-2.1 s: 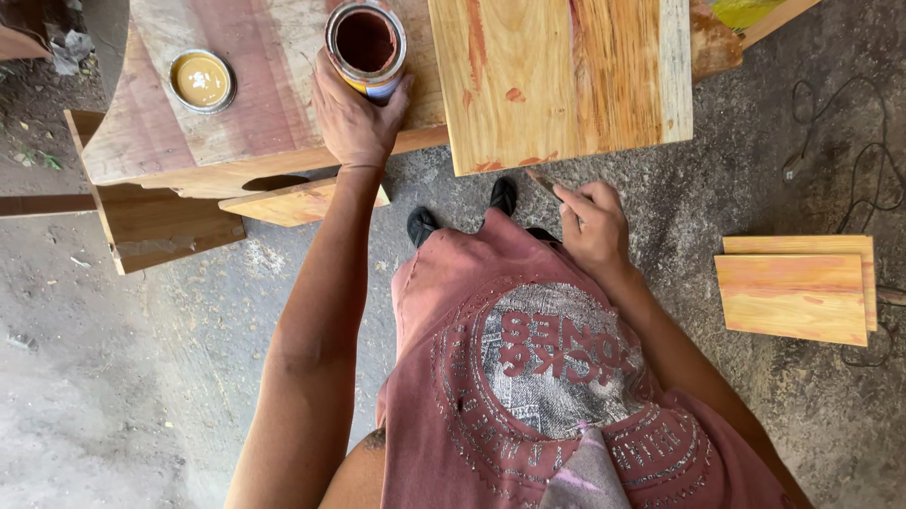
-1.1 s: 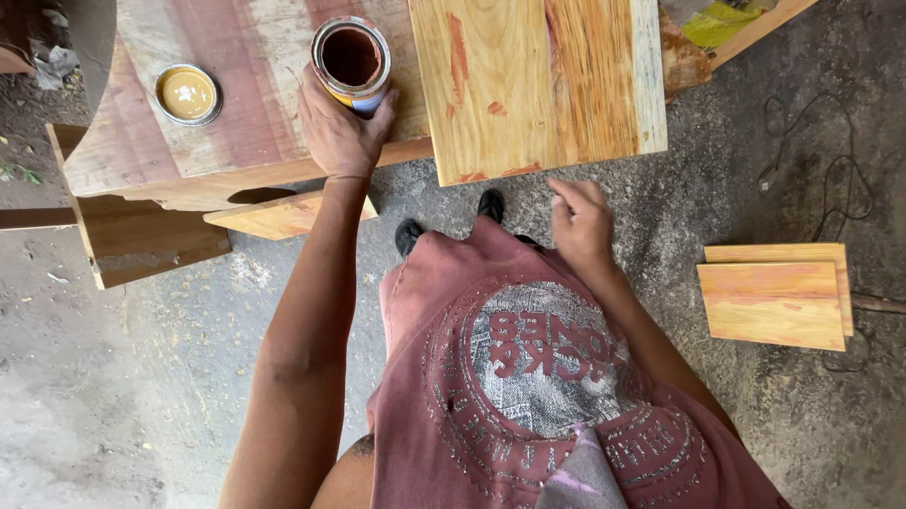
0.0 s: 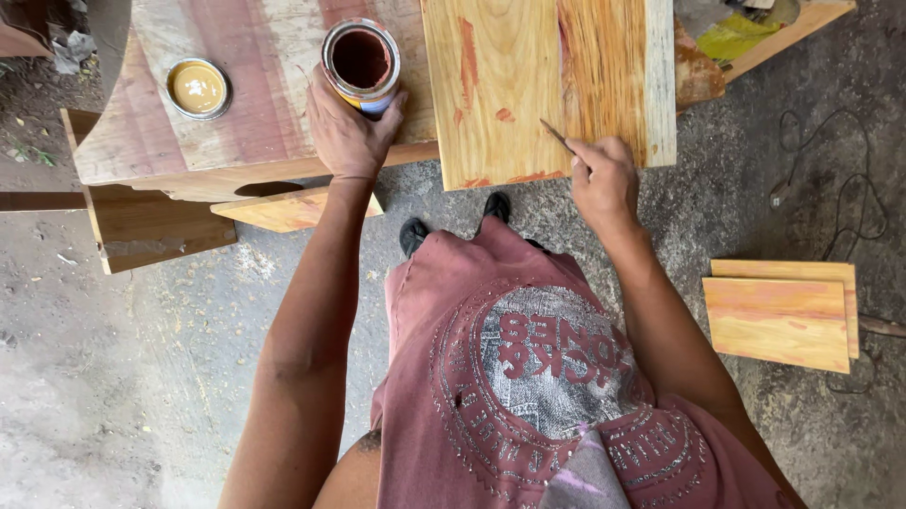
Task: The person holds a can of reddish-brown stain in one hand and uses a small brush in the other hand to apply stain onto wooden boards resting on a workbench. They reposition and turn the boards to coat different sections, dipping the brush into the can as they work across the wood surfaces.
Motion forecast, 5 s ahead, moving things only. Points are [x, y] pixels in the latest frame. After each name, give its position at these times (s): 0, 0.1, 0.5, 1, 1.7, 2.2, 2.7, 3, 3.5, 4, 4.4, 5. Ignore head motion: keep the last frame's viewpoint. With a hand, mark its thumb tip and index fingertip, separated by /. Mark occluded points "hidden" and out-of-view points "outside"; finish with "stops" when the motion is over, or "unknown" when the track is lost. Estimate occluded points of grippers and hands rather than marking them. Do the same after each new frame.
open can of reddish-brown stain: [362, 66] [364, 67] [363, 68] [365, 64] [369, 65] [363, 65] [425, 143] [515, 186] [522, 238] [494, 323] [558, 318] [573, 321]
small blade-like applicator brush: [565, 141] [560, 150] [563, 158] [538, 158] [505, 102] [537, 175] [572, 146] [593, 155] [597, 192] [614, 123] [570, 146] [561, 156]
left hand: [410, 85]/[316, 43] [410, 85]/[315, 43] [407, 89]/[317, 48] [409, 90]/[321, 48] [411, 90]/[328, 49] [405, 92]/[309, 40] [447, 165]/[386, 120] [520, 205]/[489, 163] [547, 253]/[491, 228] [532, 308]/[459, 327] [588, 294]/[526, 330] [596, 292]/[545, 333]
right hand: [570, 156]/[567, 137] [565, 164]/[563, 142] [571, 165]/[565, 147] [553, 160]/[541, 145] [504, 118]/[491, 104] [553, 185]/[542, 169] [599, 151]/[583, 134] [609, 147]/[602, 135] [617, 180]/[618, 176] [625, 127]/[609, 121] [592, 131]/[575, 139] [576, 137]/[560, 148]

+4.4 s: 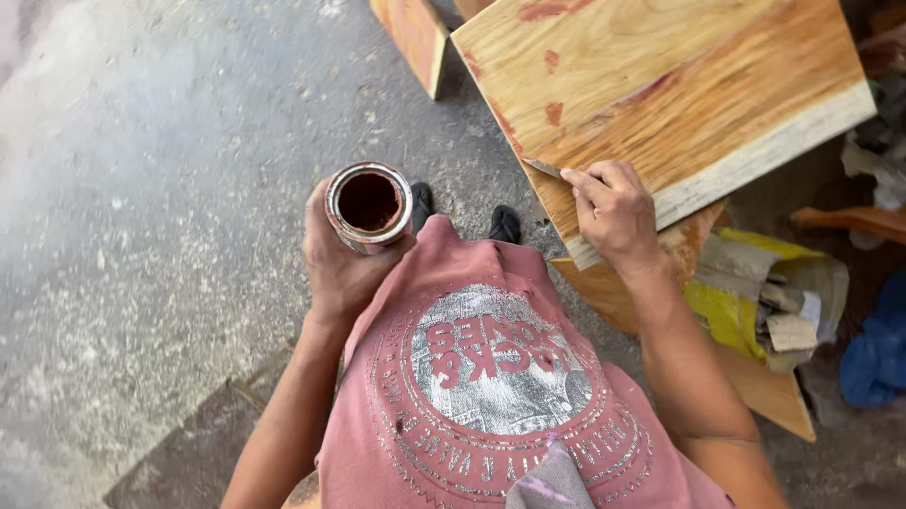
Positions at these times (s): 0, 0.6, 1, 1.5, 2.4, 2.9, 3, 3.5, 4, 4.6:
open can of reddish-brown stain: [369, 208] [372, 223] [378, 213] [382, 213] [398, 210] [405, 204] [407, 203] [413, 200] [417, 201] [433, 196]
small blade-like applicator brush: [555, 173] [542, 171] [566, 151] [551, 167] [636, 112] [574, 152] [635, 123] [611, 126] [600, 127] [652, 116]
left hand: [409, 232]/[341, 176] [414, 241]/[345, 193] [416, 231]/[353, 184] [420, 233]/[356, 185] [435, 230]/[370, 177] [440, 228]/[379, 175] [443, 230]/[378, 175] [450, 225]/[384, 167] [454, 229]/[396, 173] [464, 223]/[403, 160]
right hand: [579, 188]/[564, 172] [567, 177]/[549, 165] [580, 173]/[570, 156] [572, 173]/[560, 162] [651, 133]/[651, 110] [609, 158]/[600, 138] [623, 149]/[619, 129] [627, 142]/[620, 121] [631, 139]/[624, 127] [682, 124]/[672, 105]

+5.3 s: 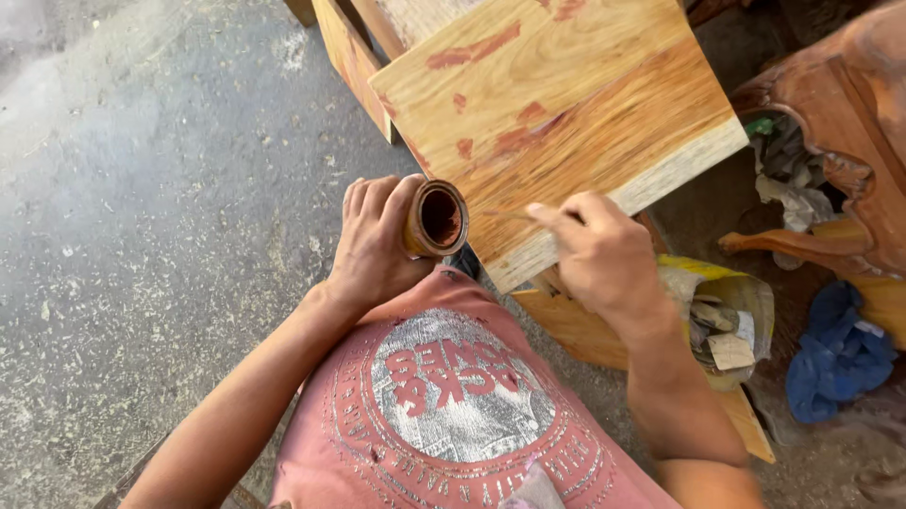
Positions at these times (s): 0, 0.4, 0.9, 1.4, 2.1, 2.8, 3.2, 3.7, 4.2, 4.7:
open can of reddish-brown stain: [432, 218] [488, 228] [468, 186] stops
small blade-like applicator brush: [524, 215] [515, 228] [617, 143] [610, 118] [597, 119] [572, 135] [586, 125] [612, 118] [630, 104] [659, 84]
left hand: [440, 239]/[419, 173] [479, 255]/[502, 186] [477, 227]/[451, 143] [488, 225]/[451, 142] [488, 226]/[455, 144] stops
right hand: [565, 227]/[541, 205] [517, 237]/[522, 234] [632, 162]/[625, 138] [621, 137]/[616, 119] [602, 136]/[596, 124] [603, 134]/[593, 123] [613, 134]/[604, 117] [623, 134]/[612, 119] [653, 120]/[644, 104] [669, 101]/[667, 85]

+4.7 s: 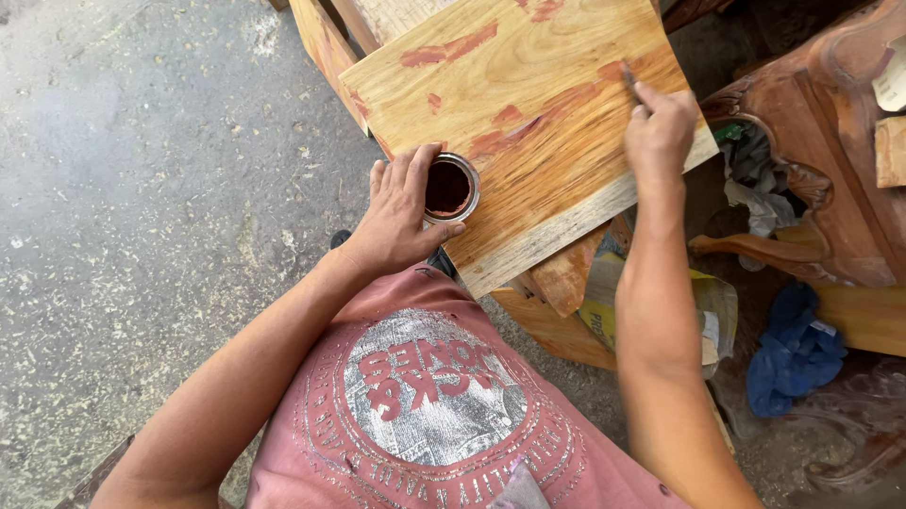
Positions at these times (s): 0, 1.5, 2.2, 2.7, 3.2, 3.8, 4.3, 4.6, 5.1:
open can of reddish-brown stain: [446, 189] [444, 191] [438, 200] [269, 240] [148, 266] [239, 254] [266, 316] [278, 343] [256, 329]
small blade-like applicator brush: [633, 86] [672, 61] [582, 129] [476, 78] [435, 261] [479, 272] [482, 212] [442, 207] [460, 207]
left hand: [460, 232]/[435, 145] [461, 230]/[433, 144] [439, 233]/[427, 155] [299, 265]/[226, 201] [185, 274]/[106, 235] [269, 278]/[205, 219] [300, 322]/[224, 291] [316, 346]/[234, 326] [294, 332]/[212, 310]
right hand: [642, 104]/[640, 88] [674, 73]/[672, 54] [593, 137]/[591, 147] [485, 88]/[477, 69] [445, 282]/[443, 265] [486, 284]/[484, 267] [500, 227]/[485, 213] [466, 218]/[448, 208] [475, 219]/[461, 211]

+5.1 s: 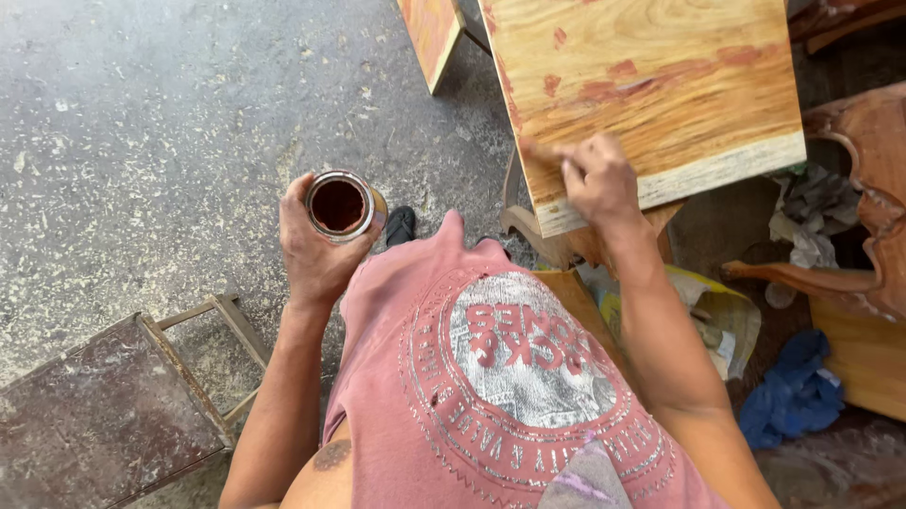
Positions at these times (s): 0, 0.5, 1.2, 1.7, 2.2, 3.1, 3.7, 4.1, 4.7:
open can of reddish-brown stain: [344, 206] [340, 183] [346, 169] [356, 167] [362, 170] [366, 167] [376, 160] stops
small blade-like applicator brush: [552, 153] [540, 161] [559, 185] [563, 191] [563, 207] [560, 208] [566, 219] [565, 221] [563, 239]
left hand: [376, 221]/[310, 175] [370, 203]/[310, 150] [378, 182]/[320, 133] [383, 187]/[329, 132] [388, 190]/[337, 136] [392, 188]/[342, 132] [402, 181]/[356, 124] stops
right hand: [562, 168]/[551, 157] [558, 167]/[549, 152] [576, 198]/[567, 181] [578, 210]/[570, 189] [569, 219]/[562, 202] [574, 216]/[564, 199] [579, 237]/[572, 219] [581, 240]/[574, 223] [581, 258]/[575, 241]

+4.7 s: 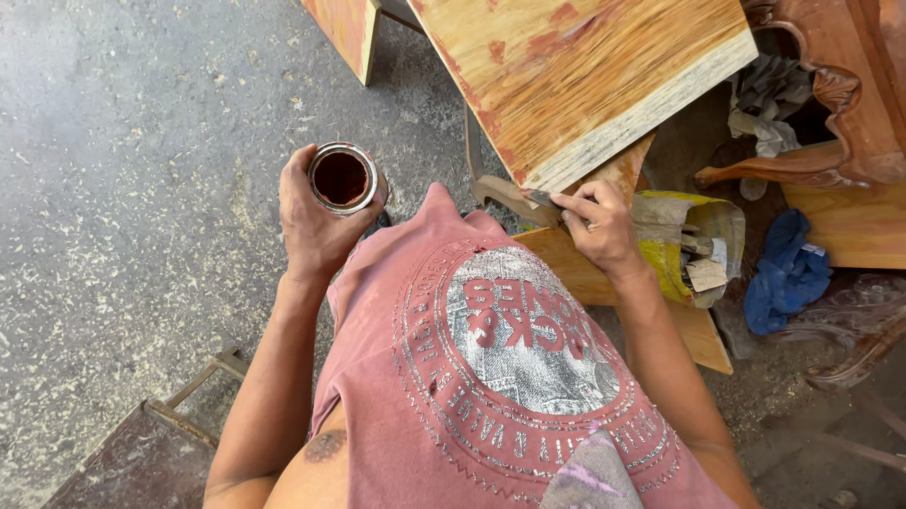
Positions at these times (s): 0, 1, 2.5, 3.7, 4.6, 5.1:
open can of reddish-brown stain: [345, 180] [355, 174] [368, 160] [422, 153] [423, 172] [395, 196]
small blade-like applicator brush: [546, 199] [544, 215] [571, 198] [566, 168] [583, 165] [596, 50]
left hand: [376, 194]/[312, 148] [386, 190]/[316, 139] [399, 182]/[333, 119] [450, 182]/[396, 109] [448, 200]/[396, 133] [428, 224]/[357, 165]
right hand: [569, 213]/[560, 198] [567, 220]/[558, 205] [580, 209]/[573, 193] [581, 196]/[571, 172] [602, 177]/[602, 169] [609, 79]/[605, 54]

